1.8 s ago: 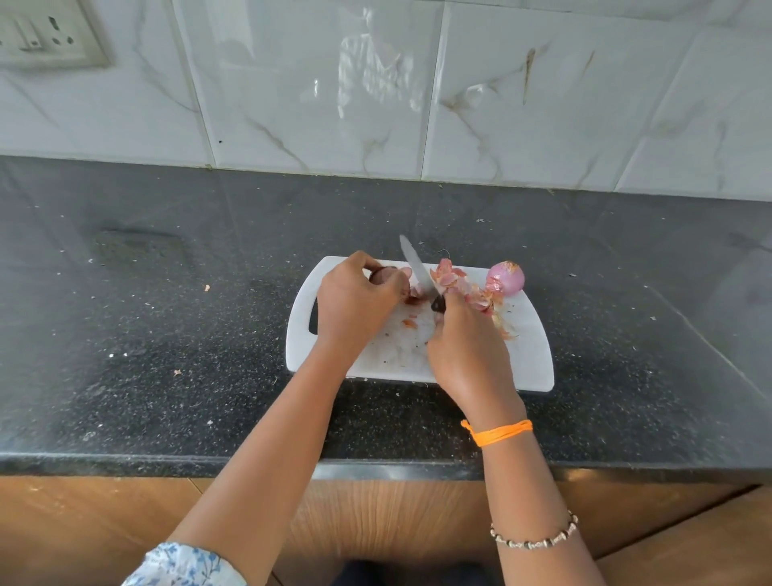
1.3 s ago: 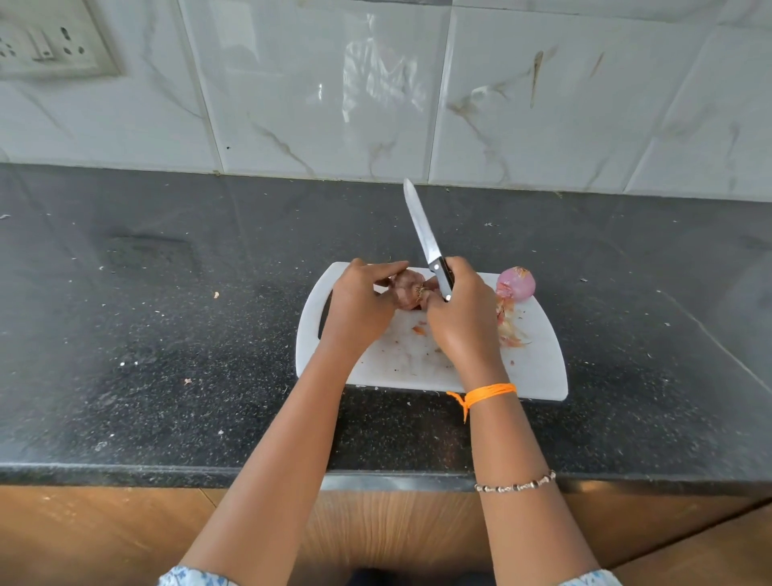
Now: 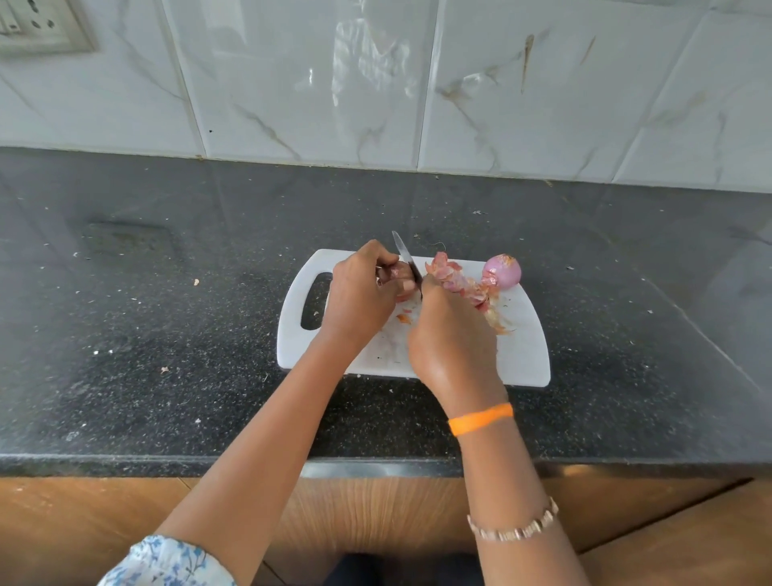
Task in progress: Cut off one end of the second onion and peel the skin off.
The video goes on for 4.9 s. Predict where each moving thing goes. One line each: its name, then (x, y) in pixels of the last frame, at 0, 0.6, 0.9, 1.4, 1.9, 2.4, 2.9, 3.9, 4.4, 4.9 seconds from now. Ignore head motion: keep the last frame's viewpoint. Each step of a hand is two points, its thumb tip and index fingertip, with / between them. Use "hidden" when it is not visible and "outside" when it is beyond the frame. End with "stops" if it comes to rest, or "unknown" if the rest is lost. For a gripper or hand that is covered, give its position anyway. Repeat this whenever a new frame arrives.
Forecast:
black-handled knife: (415, 272) (416, 276) (415, 282) (404, 283) (410, 284) (414, 254) (403, 250) (400, 250) (424, 281) (392, 277)
small red onion: (399, 279) (397, 276) (393, 276) (385, 281) (378, 281) (388, 252) (383, 253) (383, 258) (393, 270) (378, 256)
left hand: (405, 278)/(394, 265) (404, 276)/(394, 261) (399, 276)/(392, 260) (388, 271)/(371, 261) (393, 285)/(380, 259) (377, 243)/(398, 257) (369, 248)/(391, 251) (375, 249)/(394, 251) (390, 266)/(401, 256) (365, 245)/(387, 252)
right hand: (437, 303)/(429, 270) (434, 307)/(430, 268) (431, 316)/(427, 277) (411, 315)/(410, 292) (435, 311)/(423, 285) (421, 292)/(429, 243) (410, 293)/(411, 247) (410, 289)/(412, 238) (442, 302)/(433, 251) (392, 323)/(402, 255)

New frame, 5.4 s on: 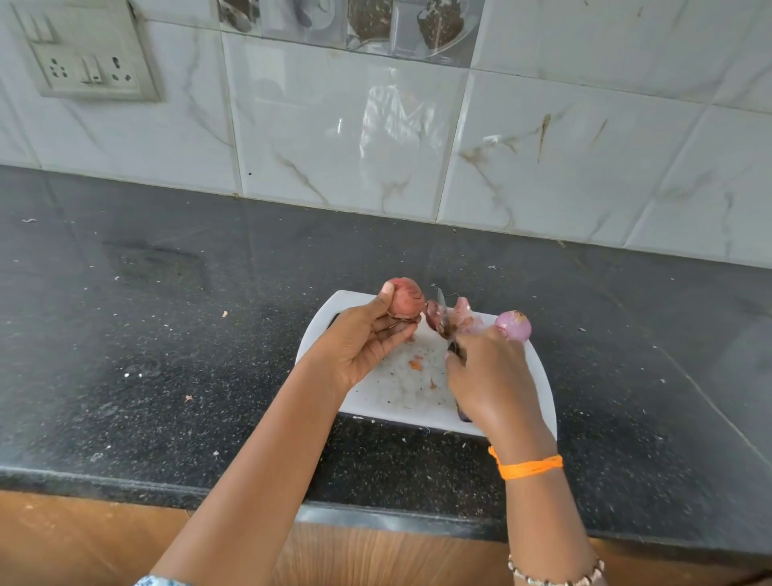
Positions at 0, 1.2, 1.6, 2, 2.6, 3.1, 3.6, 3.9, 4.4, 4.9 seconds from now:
black-handled knife: (450, 341) (439, 361) stops
small red onion: (404, 298) (407, 302) (404, 301) (406, 296) (410, 305) (409, 310) (418, 301) stops
left hand: (395, 288)/(410, 303) (386, 275)/(415, 305) (416, 314)/(406, 290) (414, 303)/(408, 280) (396, 291)/(395, 290) (380, 290)/(389, 294) (403, 284)/(399, 272) (407, 292)/(405, 294) (388, 291)/(395, 284) (431, 308)/(417, 289)
right hand: (455, 347)/(453, 325) (406, 314)/(399, 277) (427, 286)/(417, 283) (410, 303)/(403, 274) (393, 329)/(410, 282) (399, 343)/(401, 293) (402, 332)/(411, 283) (404, 338)/(408, 289) (401, 328)/(411, 284) (398, 331)/(413, 289)

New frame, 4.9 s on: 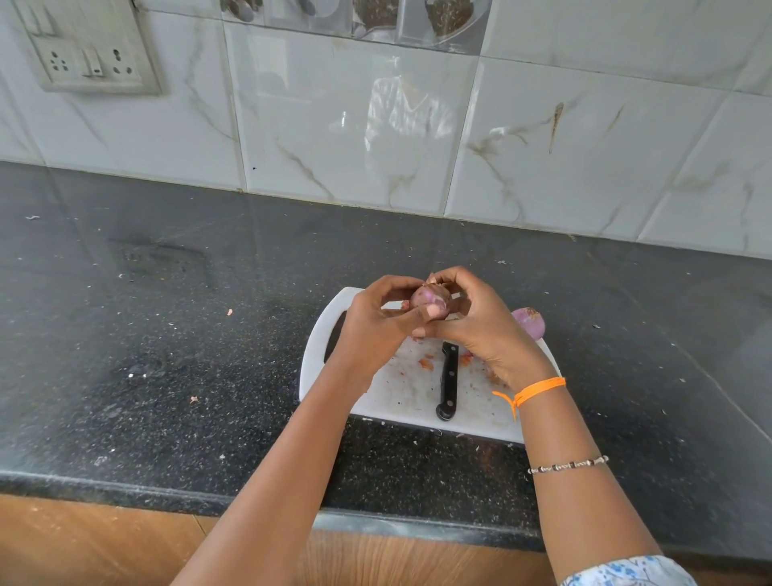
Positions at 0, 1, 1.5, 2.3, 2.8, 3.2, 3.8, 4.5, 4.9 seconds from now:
left hand: (442, 306)/(427, 286) (395, 285)/(400, 289) (434, 314)/(427, 289) (427, 296)/(418, 284) (421, 308)/(418, 276) (417, 304)/(423, 279) (420, 307)/(427, 282) (425, 301)/(415, 282) (428, 304)/(410, 277)
right hand: (408, 329)/(424, 286) (421, 329)/(423, 291) (430, 294)/(431, 290) (436, 294)/(424, 276) (447, 286)/(442, 288) (442, 285)/(437, 283) (447, 286)/(443, 290) (466, 286)/(444, 285) (438, 284)/(432, 285)

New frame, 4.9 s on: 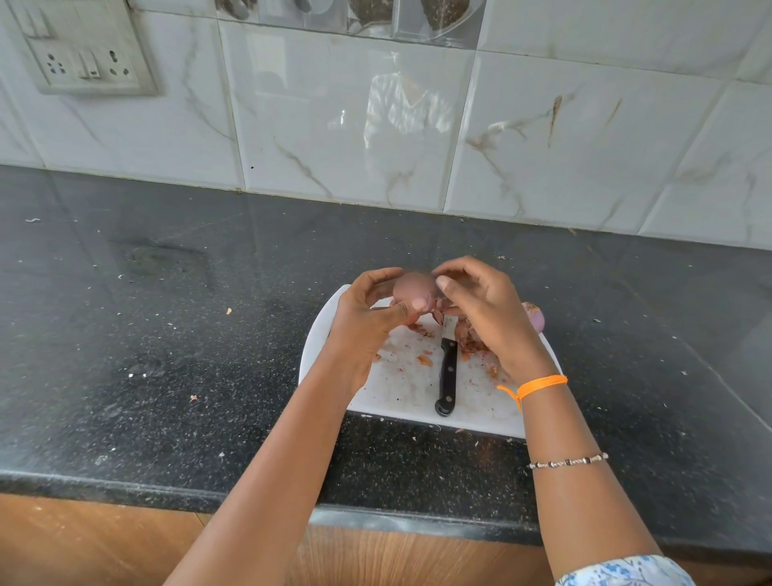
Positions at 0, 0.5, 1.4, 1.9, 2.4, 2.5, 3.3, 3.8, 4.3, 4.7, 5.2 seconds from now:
small red onion: (415, 292) (419, 288) (426, 285) (427, 291) (415, 305) (415, 304) (417, 300) (416, 304) (420, 298) (418, 300) (414, 308)
large piece of brown onion skin: hidden hidden (398, 302) (416, 352) stops
left hand: (426, 300)/(407, 274) (425, 302)/(413, 269) (395, 293)/(406, 279) (412, 278)/(415, 271) (404, 285)/(409, 291) (398, 284)/(407, 289) (399, 277)/(412, 284) (401, 281)/(410, 298) (410, 288)/(415, 289) (419, 283)/(415, 287) (400, 284)/(398, 303)
right hand: (436, 280)/(430, 281) (420, 291)/(418, 267) (436, 288)/(422, 261) (435, 285)/(420, 275) (421, 311)/(413, 285) (420, 310)/(412, 283) (416, 311)/(408, 274) (408, 322)/(411, 283) (417, 312)/(416, 276) (415, 314)/(411, 274) (411, 334)/(407, 285)

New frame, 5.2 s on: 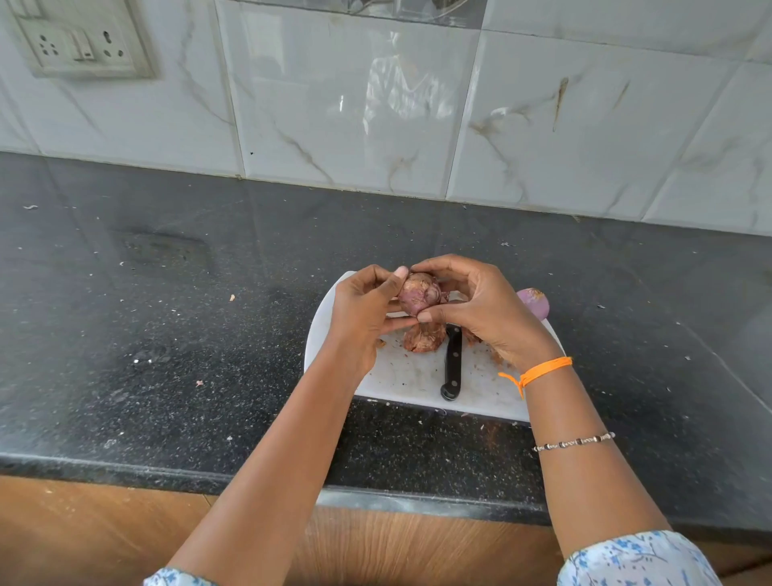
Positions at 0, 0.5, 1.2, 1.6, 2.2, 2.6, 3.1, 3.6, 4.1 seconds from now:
left hand: (405, 270)/(403, 288) (417, 272)/(408, 284) (422, 278)/(409, 284) (401, 270)/(409, 279) (412, 269)/(398, 289) (391, 268)/(407, 276) (409, 270)/(410, 278) (419, 276)/(412, 277) (416, 263)/(415, 271)
right hand: (416, 319)/(412, 271) (411, 321)/(413, 276) (415, 319)/(408, 274) (417, 318)/(411, 270) (414, 328)/(408, 278) (410, 314)/(409, 270) (417, 310)/(412, 269) (419, 308)/(421, 269) (425, 294)/(416, 260)

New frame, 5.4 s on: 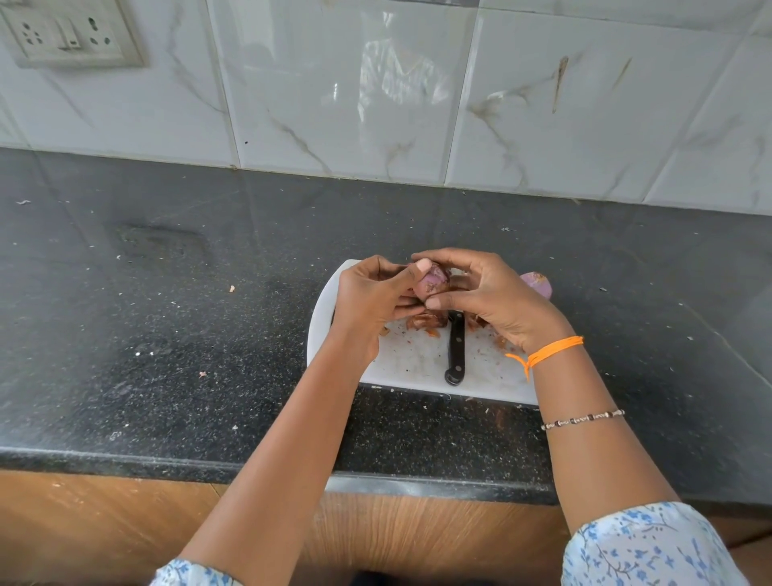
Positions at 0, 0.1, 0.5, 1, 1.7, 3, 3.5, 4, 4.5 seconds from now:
small red onion: (429, 280) (430, 281) (429, 273) (427, 276) (434, 274) (446, 265) (435, 286) (431, 278) (421, 274)
left hand: (428, 264)/(409, 277) (424, 264)/(409, 277) (438, 266)/(425, 260) (402, 255)/(415, 265) (430, 281)/(436, 256) (424, 257)/(431, 257) (431, 273)/(421, 277) (424, 251)/(420, 270) (396, 256)/(405, 259)
right hand: (423, 304)/(414, 259) (424, 305)/(414, 259) (428, 297)/(423, 256) (426, 296)/(420, 256) (426, 301)/(425, 253) (455, 282)/(437, 242) (445, 299)/(424, 266) (442, 295)/(422, 257) (422, 297)/(410, 257)

